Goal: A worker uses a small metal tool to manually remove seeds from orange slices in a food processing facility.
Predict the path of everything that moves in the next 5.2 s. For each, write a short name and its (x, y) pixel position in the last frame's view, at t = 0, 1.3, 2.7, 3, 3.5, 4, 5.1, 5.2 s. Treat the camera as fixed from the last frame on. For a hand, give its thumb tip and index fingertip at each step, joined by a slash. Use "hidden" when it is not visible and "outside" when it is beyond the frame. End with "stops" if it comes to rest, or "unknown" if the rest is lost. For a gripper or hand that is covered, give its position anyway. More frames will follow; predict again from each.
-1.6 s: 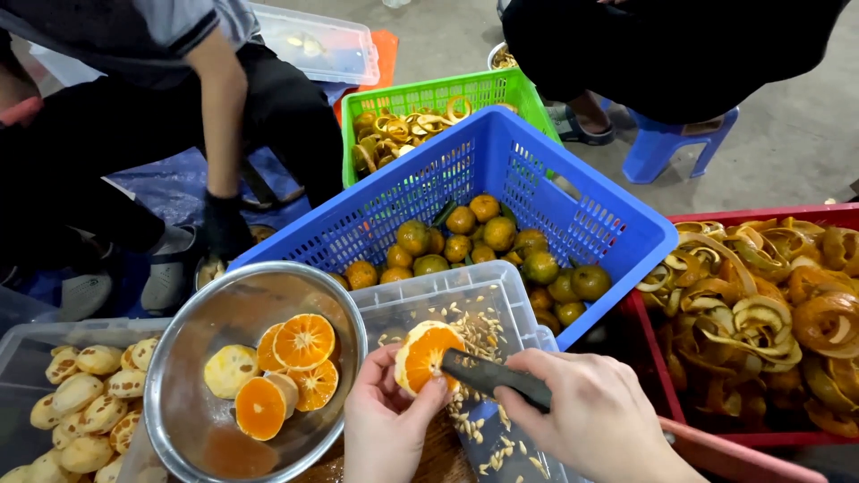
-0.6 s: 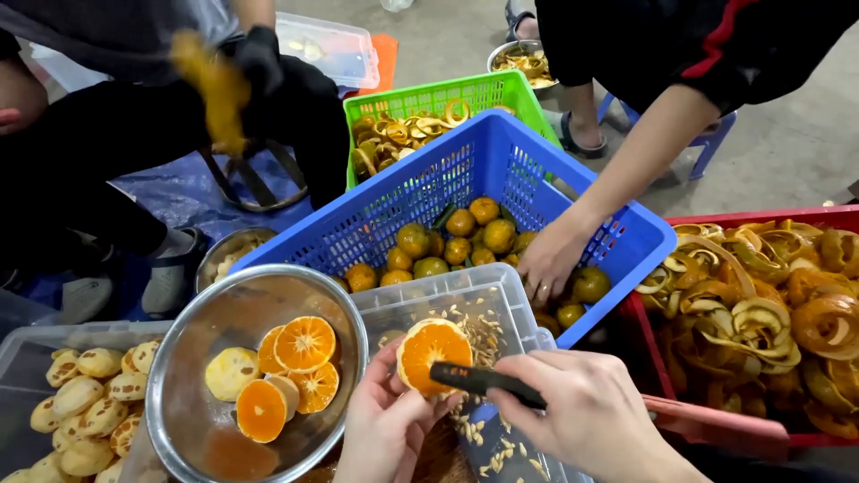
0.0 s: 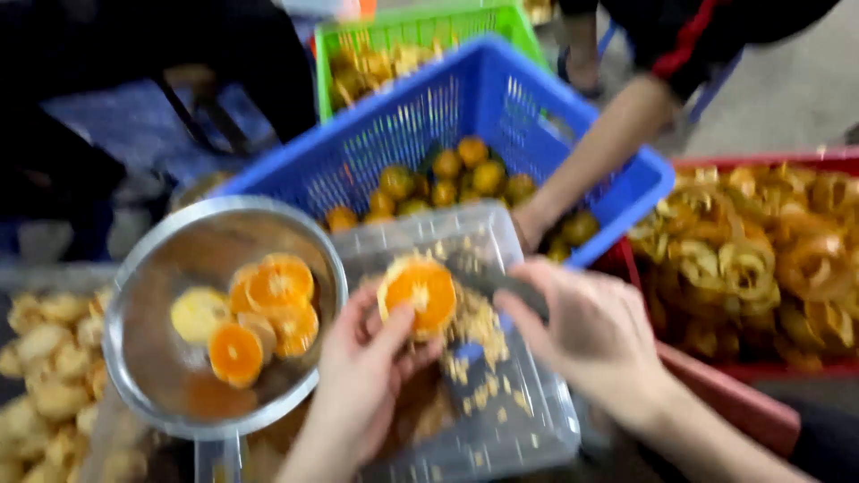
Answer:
knife with dark blade and reddish handle: (507, 287) (502, 290) (491, 303) (486, 304) (485, 306) (487, 310) stops
left hand: (408, 308)/(398, 287) (408, 303)/(406, 281) (413, 299)/(421, 286) (415, 301)/(418, 295) (405, 295)/(426, 286) stops
right hand: (507, 301)/(515, 275) (507, 303)/(513, 278) (499, 315)/(507, 301) (486, 318)/(507, 296) (483, 321)/(500, 317) (486, 326)/(505, 314) (493, 331)/(508, 309) (489, 333)/(503, 319)

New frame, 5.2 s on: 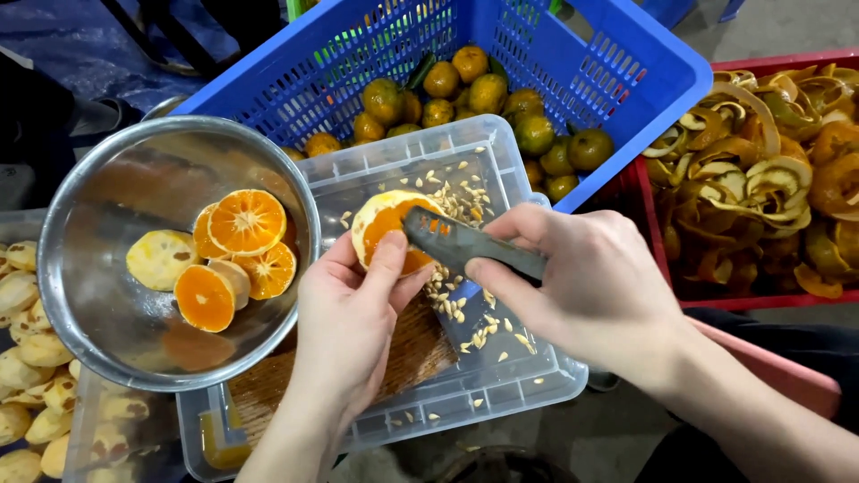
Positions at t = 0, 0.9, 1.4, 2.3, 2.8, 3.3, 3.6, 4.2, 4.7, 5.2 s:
knife with dark blade and reddish handle: (476, 247) (480, 240) (468, 223) (506, 229) (495, 205) (507, 265) (499, 274) (502, 254) (501, 212) (498, 220)
peeled orange half: (396, 232) (404, 236) (412, 241) (414, 226) (435, 250) (423, 247) (416, 261) (421, 250) (411, 245) (418, 252)
left hand: (396, 236)/(405, 216) (394, 235)/(416, 221) (367, 229)/(407, 218) (415, 268)/(403, 208) (425, 286)/(437, 233) (401, 260)/(398, 211) (381, 231)/(402, 227) (400, 263)/(400, 219) (394, 251)/(383, 212) (399, 260)/(417, 229)
right hand: (480, 266)/(496, 250) (491, 248)/(496, 237) (481, 225)/(483, 223) (513, 253)/(523, 236) (502, 215)/(508, 193) (491, 279)/(506, 278) (499, 291)/(501, 280) (499, 272)/(504, 254) (506, 236)/(521, 206) (500, 245)/(513, 219)

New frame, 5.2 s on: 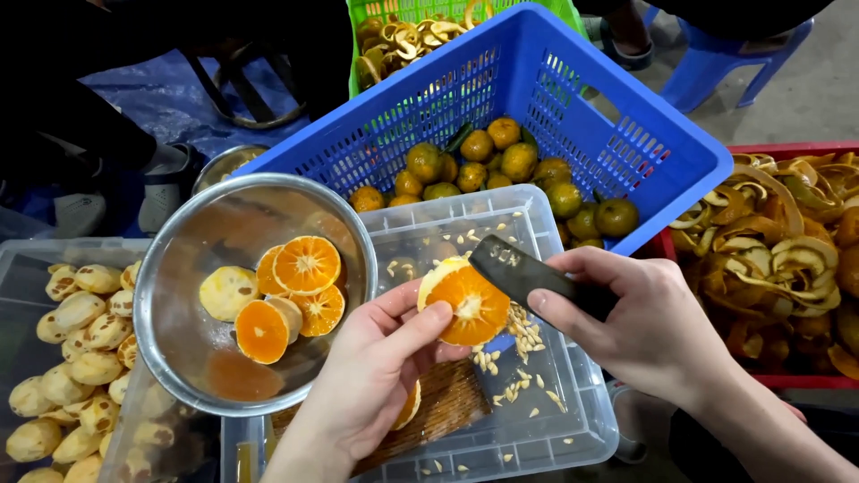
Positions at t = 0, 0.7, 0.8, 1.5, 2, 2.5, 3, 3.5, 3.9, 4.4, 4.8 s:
knife with dark blade and reddish handle: (537, 279) (539, 302) (536, 301) (534, 273) (535, 273) (534, 282) (526, 287) (521, 289) (520, 300) (531, 302) (509, 287)
peeled orange half: (464, 302) (471, 285) (468, 278) (463, 300) (462, 294) (428, 277) (449, 287) (455, 284) (456, 296) stops
left hand: (449, 308)/(463, 282) (435, 322)/(464, 308) (452, 327)/(451, 290) (436, 300)/(437, 264) (432, 307)/(431, 269) (405, 280)/(422, 260) (437, 291)/(440, 273) (447, 295)/(436, 280) (446, 300)/(442, 276) (434, 296)/(448, 277) (443, 298)/(445, 276)
right hand: (538, 302)/(550, 278) (528, 312)/(516, 296) (538, 310)/(509, 282) (565, 285)/(537, 247) (566, 288)/(536, 248) (568, 296)/(537, 258) (561, 301)/(530, 264) (562, 297)/(525, 268) (561, 309)/(521, 280) (571, 309)/(535, 280) (557, 303)/(526, 280)

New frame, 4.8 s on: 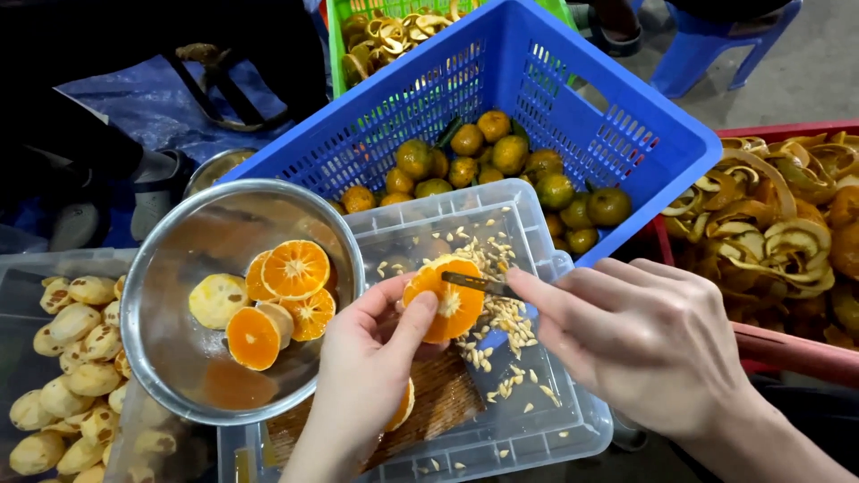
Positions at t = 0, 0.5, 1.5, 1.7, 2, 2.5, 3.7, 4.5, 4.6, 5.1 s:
knife with dark blade and reddish handle: (494, 287) (502, 310) (501, 332) (501, 330) (503, 337) (545, 280) (514, 327) (505, 299) (472, 323) (464, 273)
peeled orange half: (446, 298) (448, 311) (452, 332) (453, 340) (459, 342) (438, 298) (411, 259) (251, 299) (233, 303) (233, 303)
left hand: (431, 299)/(433, 277) (424, 302)/(428, 278) (437, 316)/(448, 301) (439, 319)/(450, 304) (443, 322)/(456, 306) (409, 292)/(422, 270) (385, 269)/(397, 253) (276, 299)/(273, 272) (355, 347)/(361, 309) (376, 426)/(393, 346)
right hand: (542, 301)/(509, 279) (553, 323)/(519, 299) (562, 323)/(524, 326) (571, 305)/(524, 320) (559, 310)/(527, 325) (582, 286)/(549, 261) (563, 309)/(522, 283) (516, 299)/(514, 284) (498, 332)/(490, 318) (479, 294)/(476, 267)

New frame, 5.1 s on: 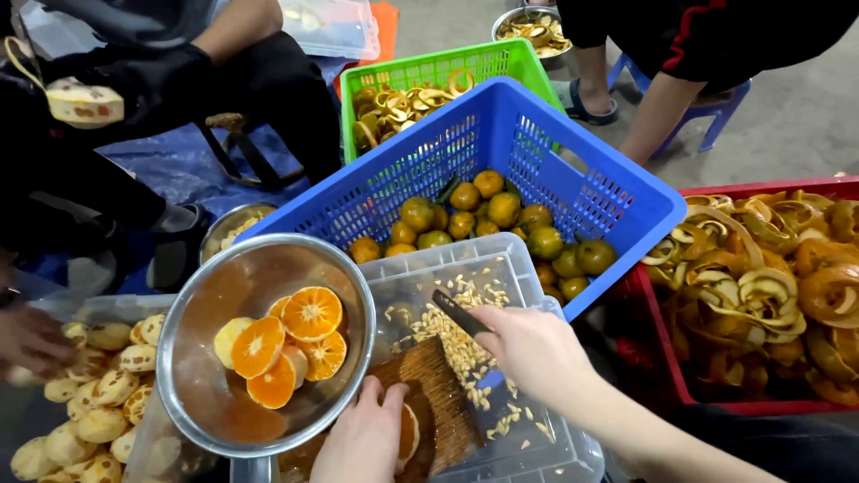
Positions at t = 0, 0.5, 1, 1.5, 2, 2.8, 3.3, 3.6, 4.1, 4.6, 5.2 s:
knife with dark blade and reddish handle: (467, 319) (482, 333) (488, 324) (495, 325) (490, 327) (492, 331) (491, 339) (496, 331) (492, 341) (492, 343) (503, 332)
peeled orange half: (404, 433) (409, 435) (427, 353) (423, 345) (421, 343) (423, 346) (422, 345) (426, 347) stops
left hand: (385, 469)/(401, 389) (397, 482)/(400, 420) (413, 341)/(411, 321) (412, 337)/(423, 324) (426, 341)/(419, 324) (432, 350)/(412, 320) (431, 345)/(414, 320) (433, 350)/(415, 320) (431, 347)/(415, 322) (433, 350)/(421, 323) (433, 351)/(417, 316)
right hand: (481, 338)/(478, 314) (495, 338)/(487, 317) (502, 332)/(494, 309) (511, 331)/(499, 310) (502, 332)/(509, 323) (510, 331)/(523, 334) (506, 340)/(511, 334) (516, 330)/(527, 330) (510, 344)/(514, 336) (510, 346)/(518, 343) (519, 331)/(526, 330)

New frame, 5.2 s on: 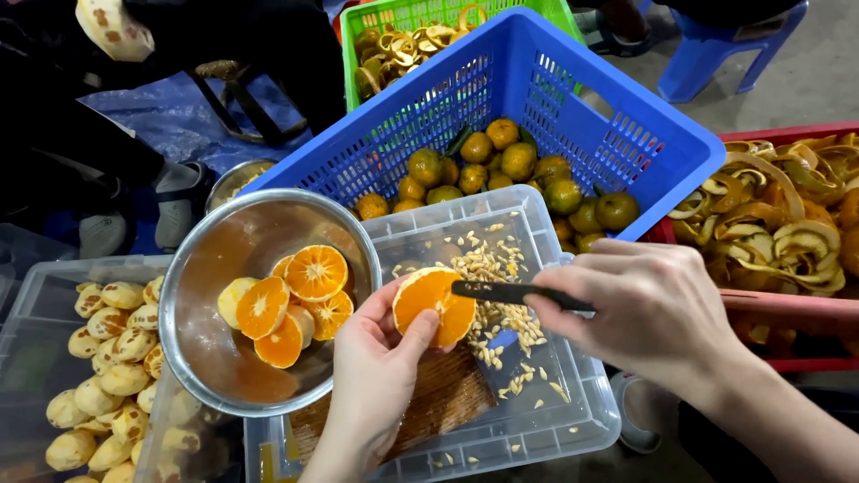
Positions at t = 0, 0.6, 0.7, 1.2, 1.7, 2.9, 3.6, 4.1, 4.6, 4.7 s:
knife with dark blade and reddish handle: (513, 293) (503, 308) (502, 310) (513, 304) (516, 294) (496, 296) (498, 301) (509, 301) (513, 318) (515, 314)
peeled orange half: (434, 306) (435, 314) (436, 315) (431, 308) (427, 300) (432, 302) (433, 313) (441, 317) stops
left hand: (437, 312)/(421, 275) (441, 314)/(427, 282) (440, 315)/(428, 282) (437, 311)/(418, 275) (428, 302)/(427, 283) (434, 302)/(418, 290) (438, 314)/(425, 292) (447, 320)/(436, 293) (447, 326)/(437, 294) (434, 317)/(433, 290)
right hand: (531, 292)/(539, 291) (522, 309)/(529, 301) (521, 312)/(532, 304) (533, 300)/(537, 299) (535, 296)/(540, 289) (514, 300)/(528, 299) (520, 302)/(530, 302) (530, 293)/(540, 302) (534, 313)/(553, 315) (540, 308)/(544, 312)

